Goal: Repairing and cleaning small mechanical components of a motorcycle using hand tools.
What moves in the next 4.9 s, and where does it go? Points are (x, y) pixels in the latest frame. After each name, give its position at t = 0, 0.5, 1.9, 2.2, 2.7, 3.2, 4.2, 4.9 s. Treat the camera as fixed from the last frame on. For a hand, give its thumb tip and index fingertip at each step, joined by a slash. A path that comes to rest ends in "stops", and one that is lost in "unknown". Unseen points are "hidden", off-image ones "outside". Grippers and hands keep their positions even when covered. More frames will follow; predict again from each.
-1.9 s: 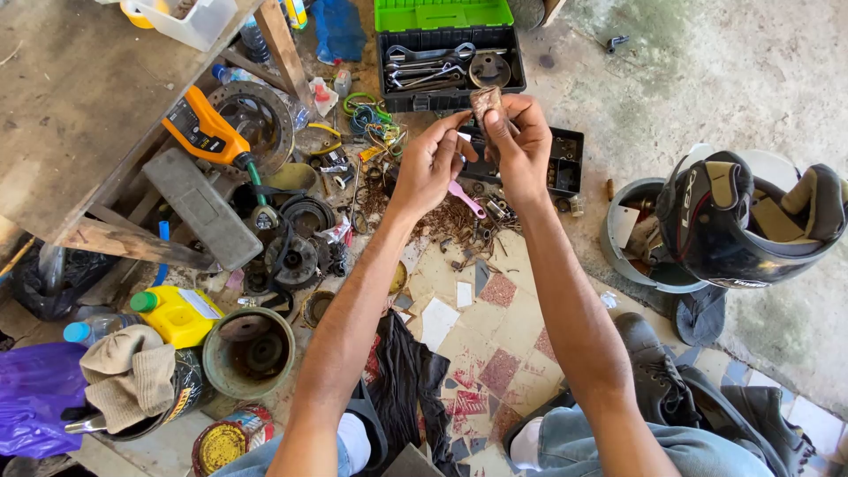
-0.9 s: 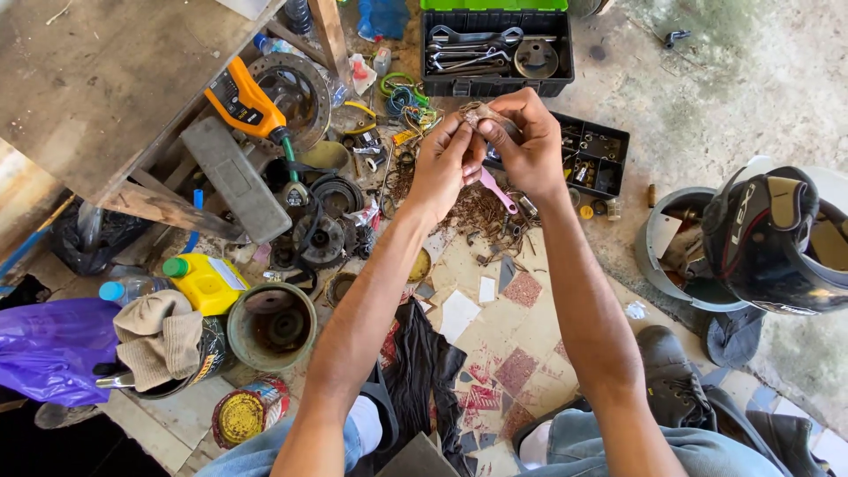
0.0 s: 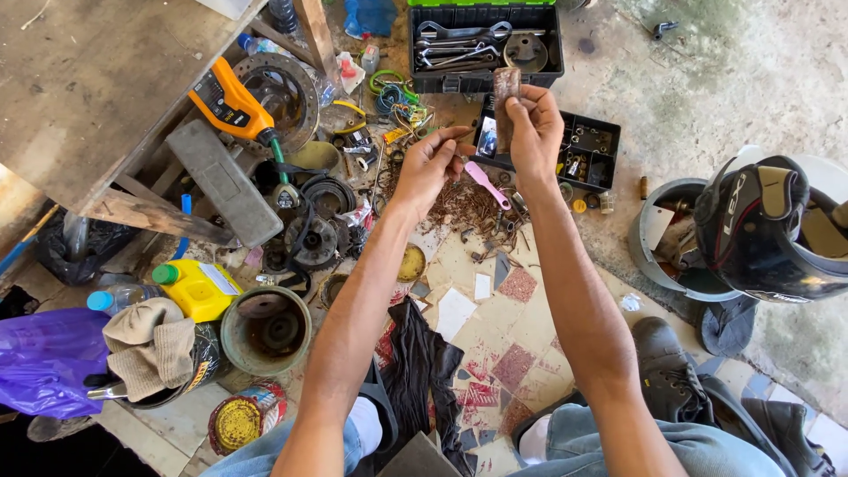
small rusty brown block: (506, 103) (462, 163) (468, 198) stops
thin rusty nail: (465, 135) (429, 125) (416, 141) (455, 116) (514, 105) (493, 92) (501, 102) hidden
small black cloth: hidden hidden (438, 142) (471, 115) (530, 97) (510, 80) (518, 113) (538, 119)
left hand: (454, 142)/(467, 131) (418, 135)/(423, 134) (411, 146)/(416, 143) (446, 125)/(451, 114) (501, 112)/(516, 69) (488, 120)/(499, 106) (502, 103)/(483, 101) (524, 103)/(513, 101)
right hand: (513, 97)/(513, 91) (468, 162)/(472, 156) (454, 138)/(453, 131) (492, 111)/(492, 107) (568, 83)/(522, 86) (513, 71)/(520, 77) (506, 111)/(513, 106) (534, 110)/(539, 122)

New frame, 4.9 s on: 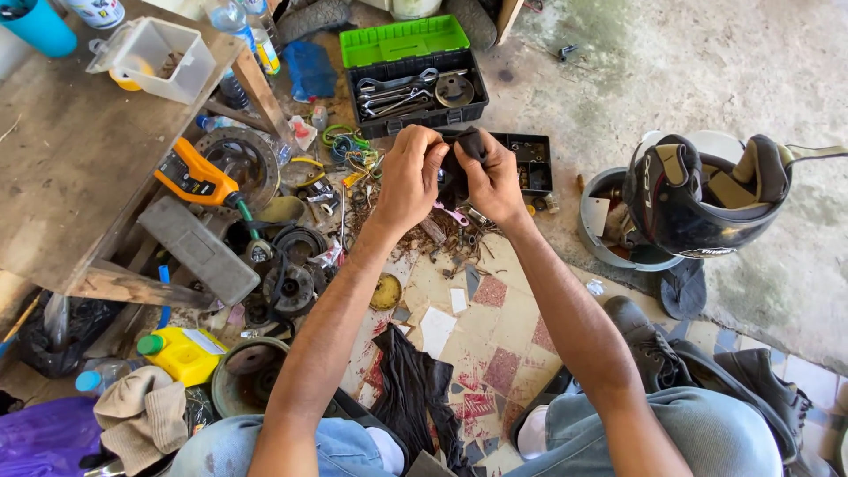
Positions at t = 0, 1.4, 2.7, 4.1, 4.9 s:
small black cloth: (464, 152) (421, 167) (432, 154) (521, 123) (429, 160)
left hand: (446, 143)/(437, 142) (396, 145)/(400, 174) (420, 152)/(415, 154) (403, 188)/(410, 215) (420, 189)/(414, 186)
right hand: (458, 146)/(465, 155) (420, 162)/(420, 154) (429, 147)/(428, 148) (531, 93)/(526, 98) (419, 158)/(416, 167)

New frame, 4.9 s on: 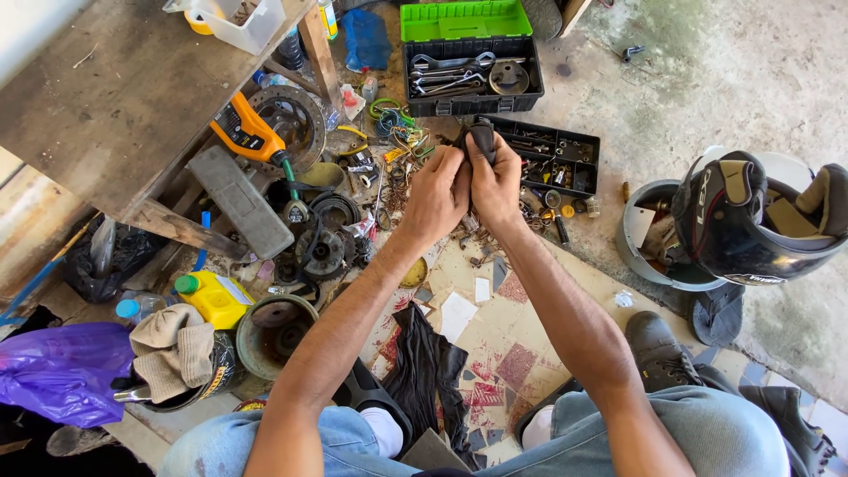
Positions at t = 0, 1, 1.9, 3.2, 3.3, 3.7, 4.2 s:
thin rusty nail: hidden hidden (418, 147) (414, 139) (419, 143) (446, 153) (395, 90)
small black cloth: (481, 139) (456, 154) (442, 153) (431, 211) stops
left hand: (465, 169)/(461, 165) (445, 155)/(452, 162) (413, 160)/(415, 150) (410, 151)/(403, 149) (415, 153)/(408, 150) (439, 159)/(430, 155) (386, 99)/(374, 86)
right hand: (469, 138)/(465, 146) (448, 146)/(436, 140) (442, 138)/(441, 134) (435, 135)/(424, 136) (442, 137)/(430, 138) (462, 157)/(455, 153) (419, 97)/(416, 95)

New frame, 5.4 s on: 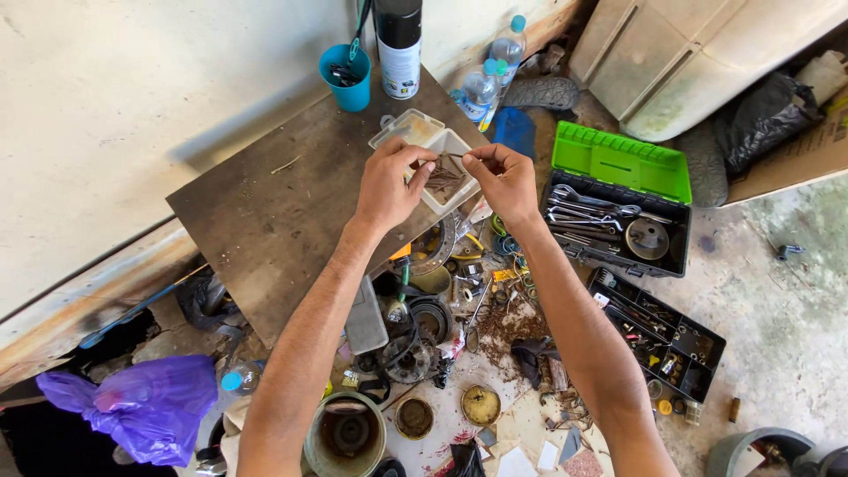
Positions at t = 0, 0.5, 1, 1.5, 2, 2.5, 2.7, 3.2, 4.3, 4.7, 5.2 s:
small black cloth: (531, 358) (531, 358) (531, 358) (531, 358) (531, 358) (531, 358) (531, 358) (567, 353) (597, 393) (607, 416) (584, 418)
left hand: (432, 167)/(432, 159) (429, 159)/(427, 137) (498, 164)/(499, 156) (614, 266)/(580, 273) (635, 344)/(621, 340) (541, 333)/(535, 325) (519, 342)/(517, 320) (566, 342)/(553, 340) (566, 347)/(556, 335) (588, 404)/(552, 385) (596, 400)/(586, 381)
right hand: (466, 158)/(467, 157) (479, 161)/(481, 155) (551, 186)/(552, 178) (680, 280)/(682, 269) (710, 370)/(710, 358) (601, 355)/(602, 351) (580, 361)/(581, 358) (604, 359)/(603, 355) (631, 386)/(627, 403) (625, 385)/(616, 385) (692, 397)/(671, 339)

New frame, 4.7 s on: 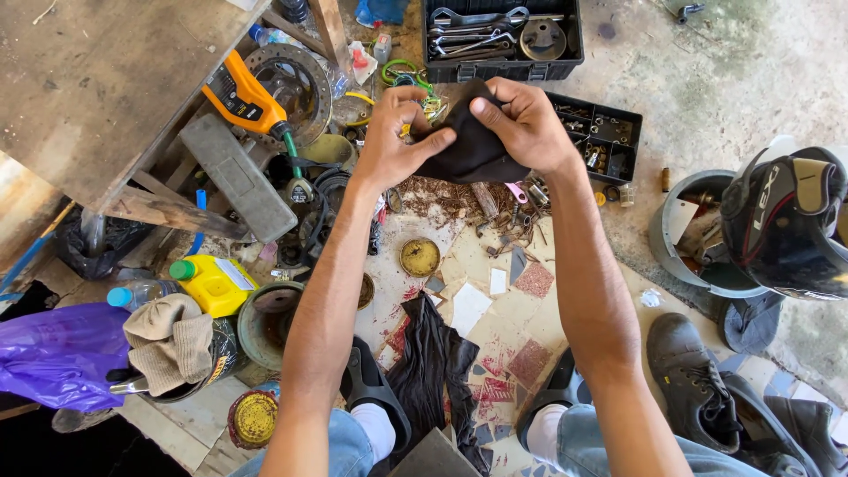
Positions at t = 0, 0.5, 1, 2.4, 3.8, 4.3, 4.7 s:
small black cloth: (470, 140) (452, 152) (457, 126) (493, 152) (447, 130) (430, 151) (425, 168)
left hand: (452, 138)/(421, 141) (459, 132)/(445, 118) (460, 122)/(447, 83) (454, 102)/(431, 89) (439, 95)/(416, 109) (419, 128)/(407, 142) (411, 151)/(401, 153)
right hand: (477, 102)/(474, 112) (537, 86)/(525, 60) (488, 137)/(492, 97) (519, 114)/(520, 99) (446, 116)/(443, 110) (427, 130)/(426, 147) (423, 152)/(427, 163)

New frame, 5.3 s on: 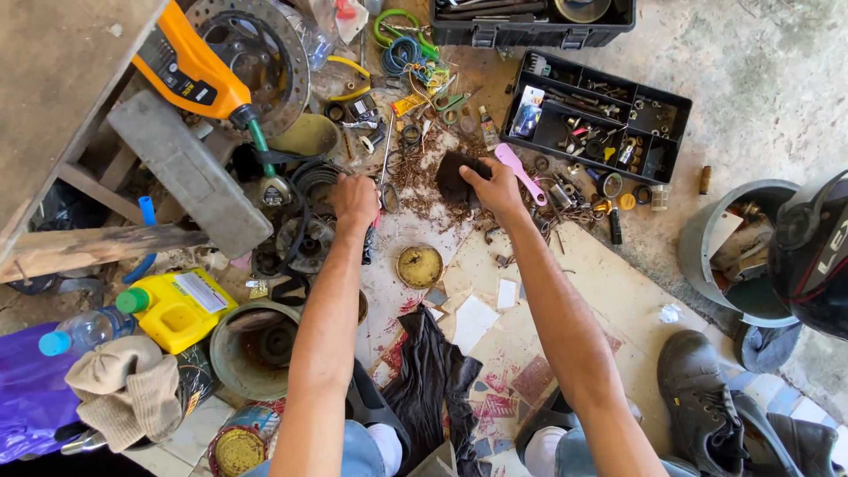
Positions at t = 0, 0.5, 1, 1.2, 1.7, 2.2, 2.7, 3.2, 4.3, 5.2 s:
small black cloth: (458, 179) (464, 177) (469, 170) (477, 180) (553, 172) (612, 182) (499, 227) (553, 142) (459, 220) (456, 232)
long thin metal strip: (387, 148) (384, 150) (460, 98) (506, 81) (548, 144) (531, 119) (559, 140) (466, 156) (396, 128) (395, 140)
left hand: (378, 193)/(371, 194) (379, 195)/(371, 193) (434, 155)/(432, 159) (465, 157)/(464, 158) (483, 215)/(473, 221) (476, 186)/(484, 205) (466, 207)/(467, 203) (392, 197)/(399, 182) (383, 170)/(380, 164) (478, 158)/(475, 151)
right hand: (461, 168)/(464, 168) (467, 167)/(467, 168) (475, 155)/(475, 148) (480, 155)/(464, 131) (569, 125)/(562, 110) (600, 141)/(602, 113) (485, 187)/(468, 156) (547, 124)/(542, 111) (449, 212)/(450, 197) (553, 183)/(556, 176)

